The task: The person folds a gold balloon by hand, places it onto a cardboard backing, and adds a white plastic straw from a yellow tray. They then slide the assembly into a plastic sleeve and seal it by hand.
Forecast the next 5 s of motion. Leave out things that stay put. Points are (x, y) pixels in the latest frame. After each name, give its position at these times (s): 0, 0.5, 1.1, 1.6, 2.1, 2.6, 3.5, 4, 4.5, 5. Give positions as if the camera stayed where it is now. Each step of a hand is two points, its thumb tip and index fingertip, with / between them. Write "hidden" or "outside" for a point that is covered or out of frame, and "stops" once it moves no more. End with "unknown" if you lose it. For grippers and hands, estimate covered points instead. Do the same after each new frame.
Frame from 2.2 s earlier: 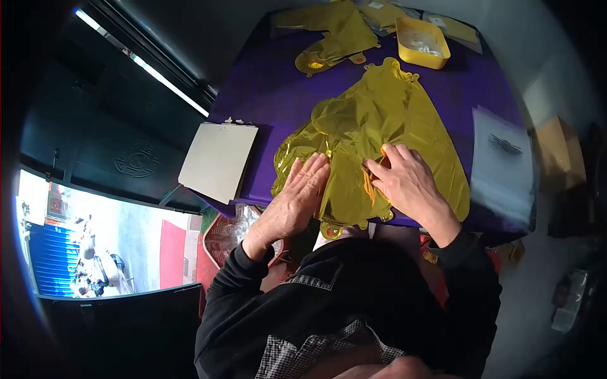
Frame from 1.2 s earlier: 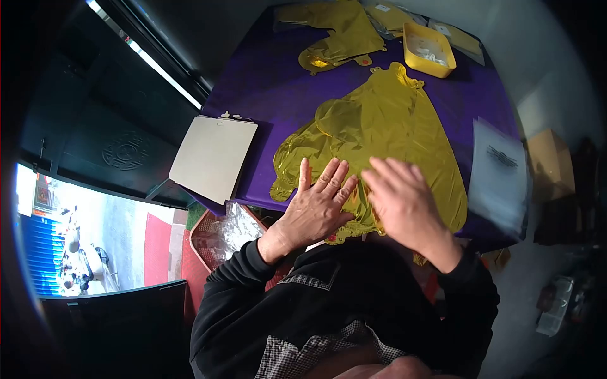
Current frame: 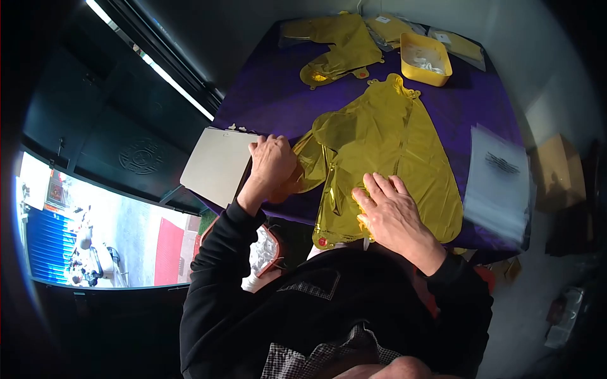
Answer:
gold foil balloon: (375, 156) (382, 158) (387, 157) (384, 159) (383, 163) (388, 159) (384, 156) (380, 157) (373, 158) (373, 156)
left hand: (288, 148)/(281, 147) (316, 145)/(314, 143) (355, 158)/(364, 125) (351, 192)/(363, 133) (350, 195)/(362, 131) unknown
right hand: (359, 215)/(360, 188) (364, 213)/(362, 188) (365, 217)/(372, 209) (364, 214)/(368, 201) (448, 201)/(456, 191) (448, 181)/(454, 180) (465, 169)/(448, 152) (398, 164)/(404, 132) (372, 179)/(381, 141) (367, 184)/(372, 146)

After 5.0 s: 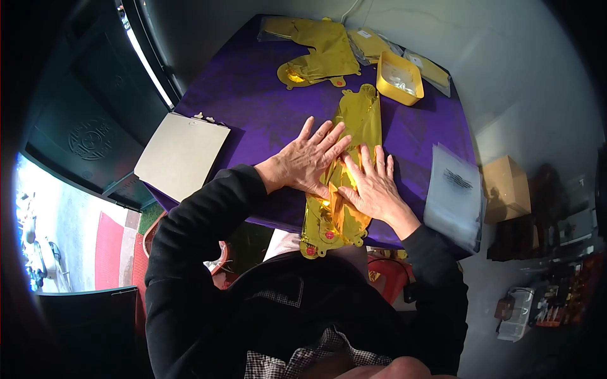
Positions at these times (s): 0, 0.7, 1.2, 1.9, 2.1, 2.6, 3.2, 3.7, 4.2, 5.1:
gold foil balloon: (347, 163) (347, 165) (347, 168) (348, 170) (349, 170) (348, 170) (350, 172) (349, 172) (353, 175) (366, 214)
left hand: (330, 201)/(347, 137) (322, 187)/(336, 180) (320, 182)/(333, 178) (318, 179)/(337, 158) (314, 185)/(335, 169) (305, 179)/(319, 170) (308, 183)/(329, 173) (307, 186)/(327, 183) (308, 186)/(326, 183) (327, 236)/(334, 231)
right hand: (339, 189)/(346, 154) (340, 186)/(350, 151) (370, 164)/(374, 138) (364, 188)/(371, 159) (363, 188)/(371, 159) (364, 187)/(372, 158) (358, 191)/(366, 159) (360, 191)/(370, 159) (354, 239)/(351, 214) (372, 285)/(377, 263)

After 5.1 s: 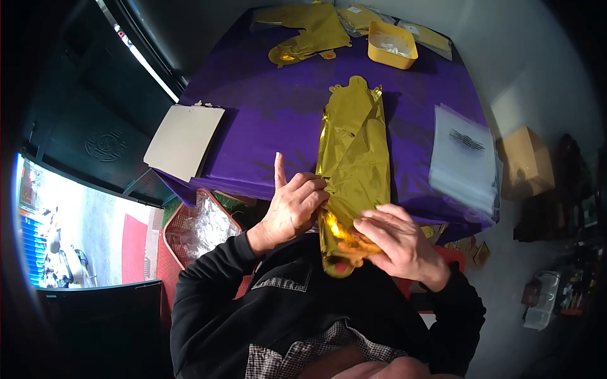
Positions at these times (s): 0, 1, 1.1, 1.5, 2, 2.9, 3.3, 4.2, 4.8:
gold foil balloon: (354, 172) (359, 141) (362, 139) (360, 142) (354, 170) (354, 174) (355, 175) (353, 140) (352, 132)
left hand: (319, 201)/(324, 194) (320, 182)/(321, 178) (328, 175)/(324, 176) (322, 175)/(324, 172) (320, 202)/(332, 191) (319, 202)/(326, 192) (318, 198)/(323, 189) (322, 178)/(314, 185) (368, 196)/(362, 149)
right hand: (366, 251)/(365, 223) (389, 191)/(390, 183) (389, 190)/(390, 182) (380, 199)/(386, 183) (383, 207)/(377, 197) (380, 210)/(377, 204) (382, 208)/(382, 201) (383, 183)/(393, 150) (385, 181)/(397, 156)

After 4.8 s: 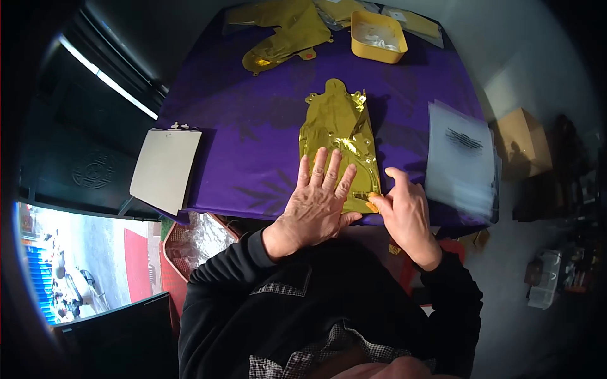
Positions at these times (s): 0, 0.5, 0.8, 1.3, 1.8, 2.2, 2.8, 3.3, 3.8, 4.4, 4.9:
gold foil balloon: (339, 147) (340, 147) (343, 164) (347, 212) (338, 233) (336, 237) (336, 239) (337, 239) (334, 266) stops
left hand: (360, 215)/(351, 164) (359, 225)/(352, 164) (343, 219)/(351, 186) (324, 263)/(314, 227) (314, 240)/(322, 235) (311, 245)/(321, 237) (312, 237)/(321, 230) (311, 236)/(319, 228) (301, 243)/(312, 241) (310, 243)/(309, 224) (307, 246)/(306, 227)
right hand: (377, 197)/(389, 170) (391, 194)/(401, 187) (390, 235)/(384, 252) (368, 258)/(357, 261) (357, 281)/(353, 284) (359, 244)/(356, 247) (356, 242)/(359, 254) (362, 240)/(360, 250) (360, 248)/(357, 253) (371, 249)/(355, 232) (367, 241)/(360, 244)

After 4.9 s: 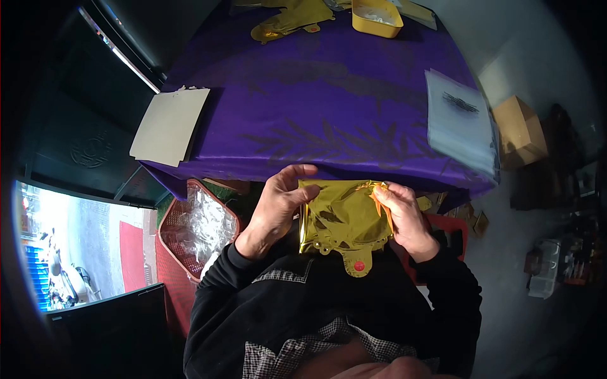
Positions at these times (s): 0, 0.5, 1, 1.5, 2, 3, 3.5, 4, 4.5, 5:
gold foil balloon: (345, 215) (343, 209) (342, 179) (337, 134) (343, 115) (331, 91) (336, 98) (335, 101) (398, 97) (399, 120)
left hand: (316, 187)/(315, 170) (326, 208)/(331, 202) (325, 178)/(329, 168) (317, 134)/(328, 125) (332, 121)/(339, 113) (322, 99)/(326, 89) (326, 103)/(330, 98) (325, 103)/(334, 99) (218, 119)/(210, 106) (183, 147)/(179, 138)
right hand: (377, 187)/(370, 192) (381, 188)/(378, 200) (373, 189)/(367, 188) (403, 146)/(406, 125) (368, 141)/(371, 133) (363, 135)/(351, 106) (359, 122)/(356, 108) (360, 120)/(358, 111) (424, 104)/(419, 100) (425, 124)/(421, 119)

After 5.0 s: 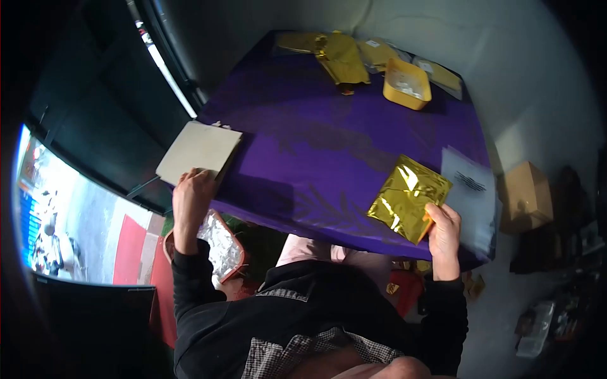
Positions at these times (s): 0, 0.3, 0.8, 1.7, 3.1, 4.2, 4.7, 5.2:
gold foil balloon: (409, 199) (409, 199) (411, 198) (457, 207) (456, 206) (434, 190) (398, 162) (381, 169)
beige cardboard backing: (199, 153) (197, 153) (224, 140) (362, 203) (361, 192) stops
small white plastic straw: hidden hidden hidden hidden (407, 63) (376, 188) hidden hidden
left hand: (211, 185)/(208, 175) (203, 179)/(205, 182) (209, 172)/(210, 159) (345, 217)/(369, 192) (406, 65)/(402, 64) (377, 168)/(377, 151) (385, 185)/(392, 176) (362, 173)/(372, 166)
right hand: (431, 206)/(428, 201) (430, 206)/(427, 201) (432, 207)/(429, 202) (477, 222)/(474, 218) (472, 222)/(470, 212) (451, 209)/(448, 199) (416, 191)/(412, 177) (423, 185)/(408, 170)

